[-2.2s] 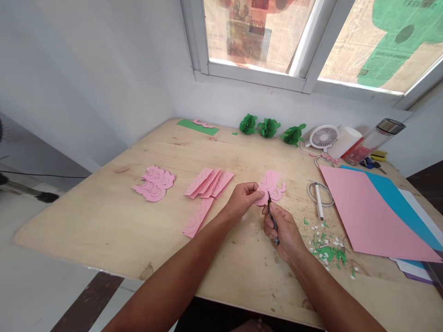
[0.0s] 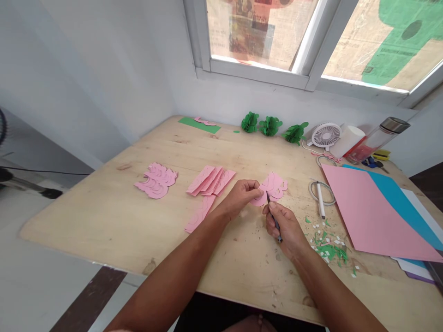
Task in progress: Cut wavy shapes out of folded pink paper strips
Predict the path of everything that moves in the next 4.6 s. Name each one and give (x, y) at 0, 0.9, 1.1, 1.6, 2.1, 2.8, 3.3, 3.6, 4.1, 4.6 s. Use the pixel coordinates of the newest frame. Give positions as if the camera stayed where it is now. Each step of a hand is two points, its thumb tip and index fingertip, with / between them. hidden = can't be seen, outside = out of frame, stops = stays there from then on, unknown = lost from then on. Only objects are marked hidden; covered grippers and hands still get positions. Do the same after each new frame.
small blue-handled snips: (273, 216) (274, 217) (274, 217) (274, 217) (277, 213) (291, 206) (291, 207) (291, 206) (292, 206) (284, 207)
folded pink paper strip with wavy edge: (267, 188) (267, 189) (267, 189) (267, 189) (265, 185) (274, 195) (273, 200) (275, 199) (272, 193) (270, 190)
left hand: (264, 193)/(256, 198) (264, 193)/(255, 198) (264, 193)/(255, 197) (264, 194)/(256, 197) (267, 188)/(255, 194) (276, 194)/(269, 197) (273, 198)/(263, 201) (275, 200)/(265, 201) (271, 192)/(261, 193) (271, 192)/(260, 195)
right hand: (269, 202)/(264, 214) (269, 202)/(266, 215) (269, 202)/(266, 215) (269, 202)/(266, 216) (274, 200)/(268, 209) (279, 198)/(280, 202) (279, 201)/(280, 209) (280, 199)/(278, 205) (295, 195)/(283, 202) (282, 200)/(278, 217)

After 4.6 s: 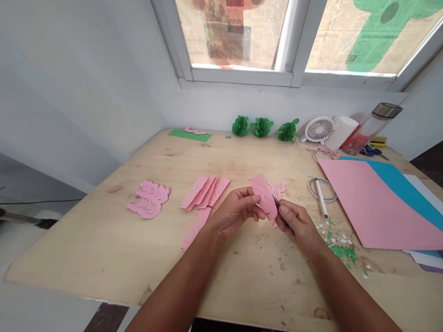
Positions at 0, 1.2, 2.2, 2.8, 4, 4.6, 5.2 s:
small blue-handled snips: (282, 212) (285, 225) (281, 224) (278, 222) (276, 220) stops
left hand: (265, 199)/(255, 203) (274, 203)/(269, 205) stops
right hand: (278, 206)/(277, 224) (276, 205)/(274, 219) (274, 207)/(269, 217) (273, 206)/(275, 222) (274, 205)/(274, 225) stops

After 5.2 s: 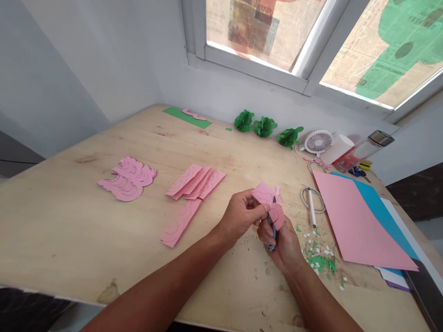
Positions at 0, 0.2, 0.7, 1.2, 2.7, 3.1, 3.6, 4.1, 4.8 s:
left hand: (271, 208)/(267, 210) (272, 207)/(267, 210) (272, 208)/(268, 210) (271, 207)/(265, 208) (267, 197)/(263, 204) (269, 199)/(265, 205) stops
right hand: (271, 210)/(269, 233) (271, 210)/(270, 234) (270, 212)/(267, 228) (268, 212)/(264, 221) (265, 210)/(259, 221) (266, 210)/(261, 222) stops

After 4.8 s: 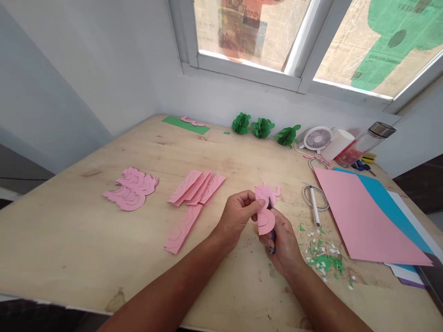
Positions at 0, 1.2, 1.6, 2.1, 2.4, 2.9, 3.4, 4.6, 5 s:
folded pink paper strip with wavy edge: (265, 208) (261, 206) (259, 207) (258, 207) (259, 207) (259, 207) (256, 208) (256, 211) (255, 212)

